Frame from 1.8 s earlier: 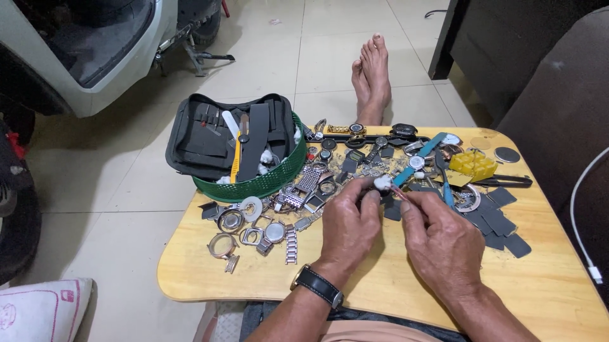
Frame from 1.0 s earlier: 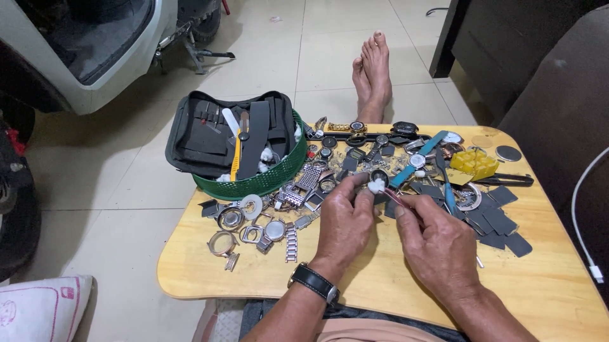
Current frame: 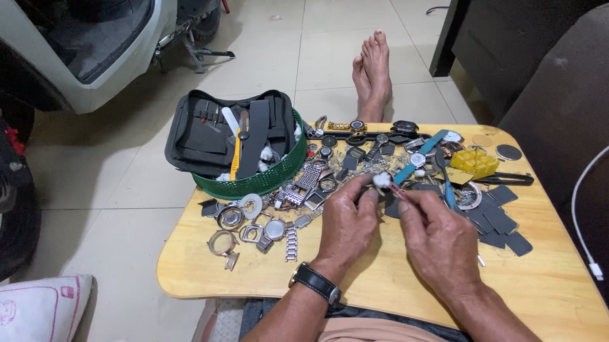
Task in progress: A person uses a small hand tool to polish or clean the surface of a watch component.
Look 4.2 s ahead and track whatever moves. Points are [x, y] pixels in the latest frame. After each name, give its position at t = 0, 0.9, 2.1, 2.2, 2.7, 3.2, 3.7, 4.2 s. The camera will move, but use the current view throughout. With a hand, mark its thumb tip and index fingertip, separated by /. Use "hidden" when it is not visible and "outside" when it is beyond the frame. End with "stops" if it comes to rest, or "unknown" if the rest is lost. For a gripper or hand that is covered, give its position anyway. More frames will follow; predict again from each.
black-faced watch with metal band: [383, 187] [380, 182] [383, 184] [384, 182] [384, 183] [373, 175] stops
pink tweezers with cotton wad: [396, 191] [391, 198] [405, 187] [410, 185] [406, 186] [392, 191] [394, 188] [383, 198]
left hand: [373, 195]/[378, 176] [371, 188]/[373, 180] [372, 198]/[374, 175] [373, 198]/[375, 175] [373, 197]/[377, 176] [365, 191]/[363, 171] [366, 191]/[368, 172] [368, 183]/[365, 176]
right hand: [405, 208]/[403, 200] [401, 214]/[397, 198] [412, 199]/[409, 192] [417, 198]/[415, 192] [412, 198]/[411, 191] [402, 208]/[399, 200] [403, 206]/[401, 198] [394, 215]/[392, 200]

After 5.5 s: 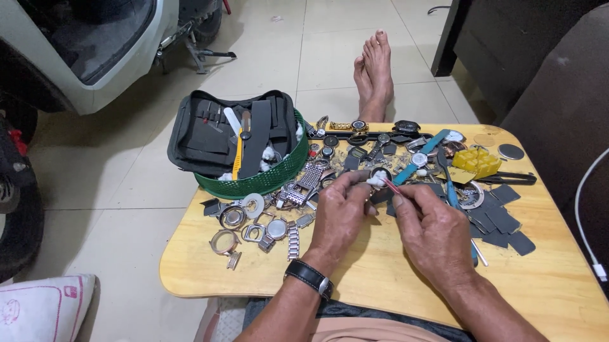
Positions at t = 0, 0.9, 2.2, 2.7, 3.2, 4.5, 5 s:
left hand: [366, 188]/[372, 175] [369, 181]/[365, 172] [378, 196]/[381, 181] [370, 191]/[368, 174] [368, 180]/[365, 175] [367, 180]/[364, 174] [369, 185]/[370, 176]
right hand: [399, 203]/[396, 194] [395, 208]/[390, 197] [404, 196]/[402, 187] [410, 197]/[409, 191] [396, 208]/[395, 197] [394, 204]/[395, 192] [394, 203]/[391, 190]

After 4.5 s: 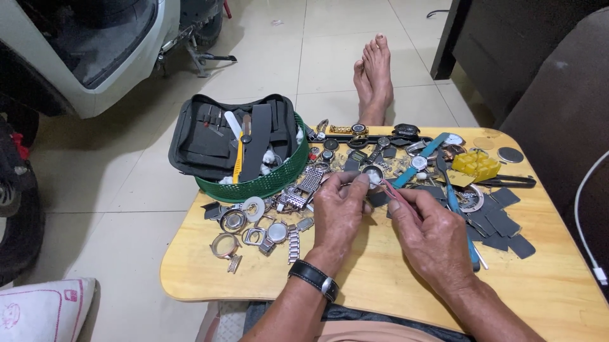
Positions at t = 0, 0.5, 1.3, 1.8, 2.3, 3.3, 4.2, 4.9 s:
black-faced watch with metal band: [373, 174] [379, 177] [378, 179] [384, 187] [386, 185] [377, 177] stops
pink tweezers with cotton wad: [392, 192] [390, 192] [390, 195] [397, 185] [402, 182] [390, 195] [401, 184] [401, 187]
left hand: [367, 183]/[364, 177] [370, 188]/[371, 179] [369, 187]/[371, 182] [371, 195]/[373, 179] [374, 200]/[377, 182] [373, 180]/[368, 181] [368, 190]/[369, 176] [371, 194]/[370, 177]
right hand: [394, 208]/[396, 195] [395, 206]/[392, 193] [396, 208]/[392, 196] [407, 194]/[399, 185] [407, 197]/[407, 188] [398, 209]/[399, 192] [411, 195]/[405, 187] [408, 201]/[406, 193]

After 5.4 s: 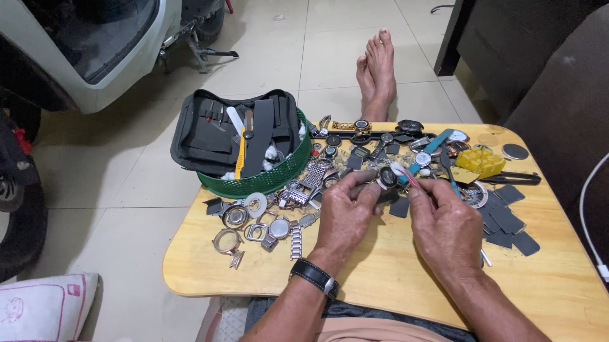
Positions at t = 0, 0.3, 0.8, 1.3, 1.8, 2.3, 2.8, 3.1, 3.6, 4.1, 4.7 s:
pink tweezers with cotton wad: [410, 179] [405, 185] [412, 181] [404, 182] [408, 178] [394, 187] [398, 187] [400, 182] [407, 185] [393, 186] [408, 183]
right hand: [415, 192]/[412, 184] [411, 199]/[410, 190] [416, 196]/[417, 188] [408, 197]/[407, 189] [414, 193]/[411, 184] [400, 203]/[398, 194] [406, 201]/[405, 195] [408, 196]/[406, 186] [412, 199]/[411, 193] [402, 202]/[400, 194] [412, 195]/[412, 189]

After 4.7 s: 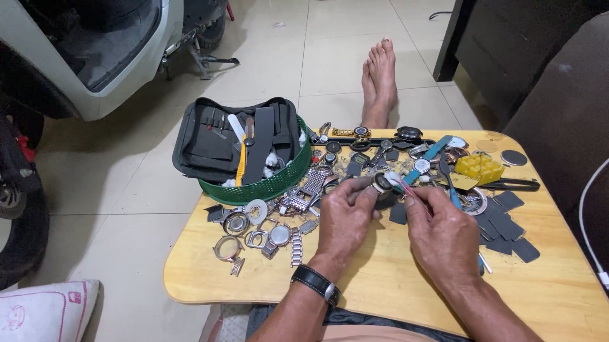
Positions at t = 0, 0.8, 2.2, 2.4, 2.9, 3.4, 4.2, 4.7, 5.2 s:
pink tweezers with cotton wad: [406, 189] [406, 185] [400, 188] [391, 192] [394, 188] [395, 191] [390, 191] [395, 189] [390, 193]
left hand: [375, 196]/[374, 181] [372, 193]/[374, 181] [362, 187]/[363, 177] [365, 188]/[366, 178] [372, 192]/[374, 182] [366, 190]/[362, 175] [374, 193]/[376, 182] stops
right hand: [410, 201]/[410, 195] [412, 195]/[408, 190] [411, 201]/[405, 195] [399, 204]/[394, 199] [402, 199]/[397, 194] [401, 206]/[401, 200] [396, 204]/[393, 197] [402, 202]/[397, 196] [395, 207]/[393, 198]

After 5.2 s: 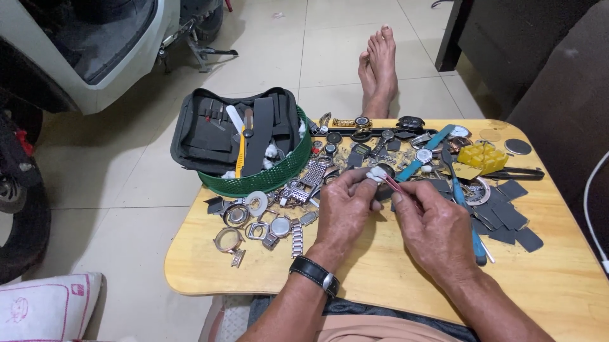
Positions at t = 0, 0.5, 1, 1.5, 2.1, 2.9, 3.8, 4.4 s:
pink tweezers with cotton wad: [392, 183] [406, 176] [398, 180] [394, 189] [402, 177] [396, 181] [399, 175] [404, 177]
right hand: [397, 197]/[395, 188] [412, 189]/[408, 182] [405, 194]/[402, 187] [398, 204]/[397, 192] [408, 190]/[405, 184] [405, 193]/[400, 189] [404, 190]/[403, 188] [409, 192]/[409, 187]

